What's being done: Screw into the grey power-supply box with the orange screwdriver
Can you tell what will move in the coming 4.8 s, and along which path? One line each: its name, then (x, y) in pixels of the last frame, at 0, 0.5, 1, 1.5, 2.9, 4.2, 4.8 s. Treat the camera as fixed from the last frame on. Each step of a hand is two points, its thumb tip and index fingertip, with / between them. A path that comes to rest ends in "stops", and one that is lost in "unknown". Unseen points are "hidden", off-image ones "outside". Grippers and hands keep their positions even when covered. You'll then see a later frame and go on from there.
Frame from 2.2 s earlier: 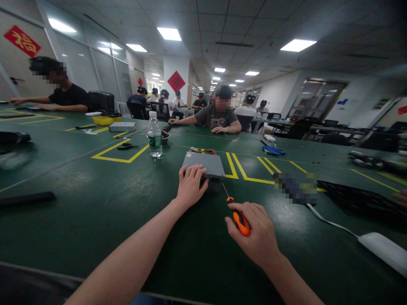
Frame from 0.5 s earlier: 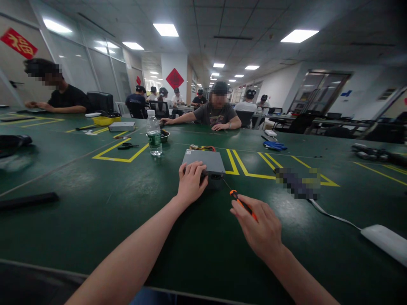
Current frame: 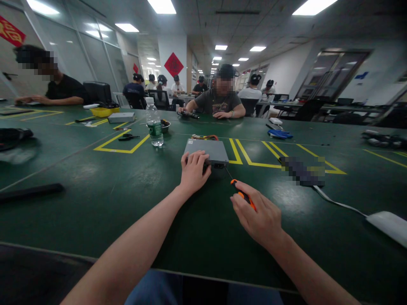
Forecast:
orange and black screwdriver: (239, 189) (233, 188) (231, 186) (228, 183) (216, 189) stops
right hand: (235, 201)/(231, 197) (232, 197)/(232, 193) (230, 193)/(231, 188) (228, 192)/(229, 187) (214, 215)/(208, 202) (213, 217)/(212, 205) (213, 215)/(212, 202)

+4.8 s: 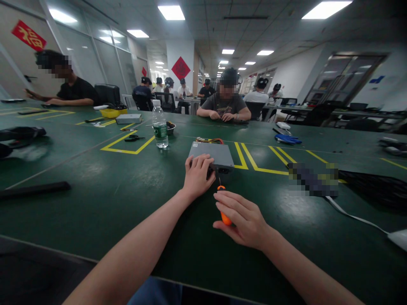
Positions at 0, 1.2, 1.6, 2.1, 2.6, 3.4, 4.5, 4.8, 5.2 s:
right hand: (217, 224)/(216, 209) (217, 225)/(216, 213) (222, 225)/(213, 213) (223, 225)/(213, 213) (224, 225)/(214, 214) (229, 215)/(224, 209) (226, 216)/(226, 211) (226, 222)/(218, 209) (223, 220)/(217, 213)

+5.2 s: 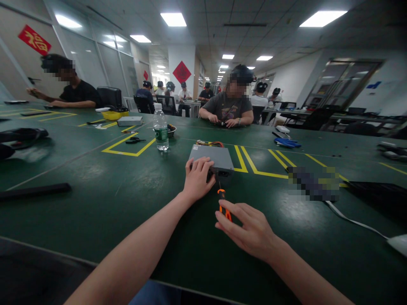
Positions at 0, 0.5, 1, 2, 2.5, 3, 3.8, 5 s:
right hand: (223, 224)/(217, 216) (222, 224)/(218, 216) (221, 225)/(218, 218) (223, 223)/(220, 217) (223, 225)/(221, 217) (222, 225)/(219, 218) (220, 228)/(215, 214) (225, 213)/(226, 209)

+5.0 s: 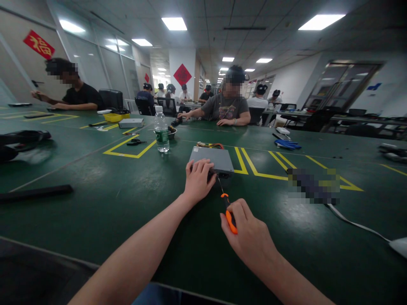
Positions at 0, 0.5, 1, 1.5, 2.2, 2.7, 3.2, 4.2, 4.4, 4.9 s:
orange and black screwdriver: (227, 203) (230, 207) (230, 206) (233, 207) (242, 209) (242, 210) (237, 210) (238, 209) (241, 208) (240, 207)
right hand: (226, 215)/(226, 211) (224, 202)/(224, 205) (225, 199)/(224, 207) (229, 200)/(228, 208) (239, 200)/(236, 208) (239, 201)/(237, 210) (235, 202)/(229, 205) (236, 201)/(230, 203) (236, 201)/(235, 205) (237, 200)/(234, 203)

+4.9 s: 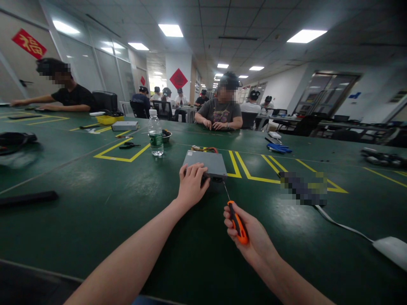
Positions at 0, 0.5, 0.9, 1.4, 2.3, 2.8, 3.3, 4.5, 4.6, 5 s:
orange and black screwdriver: (233, 212) (231, 213) (232, 213) (223, 214) (221, 211) (215, 205) (219, 207) (210, 207) stops
right hand: (230, 205)/(227, 208) (229, 205)/(224, 210) (228, 207)/(227, 211) (219, 208)/(218, 211) (219, 203)/(214, 207) (224, 246)/(205, 234) (215, 229)/(210, 226) (210, 234)/(202, 216) stops

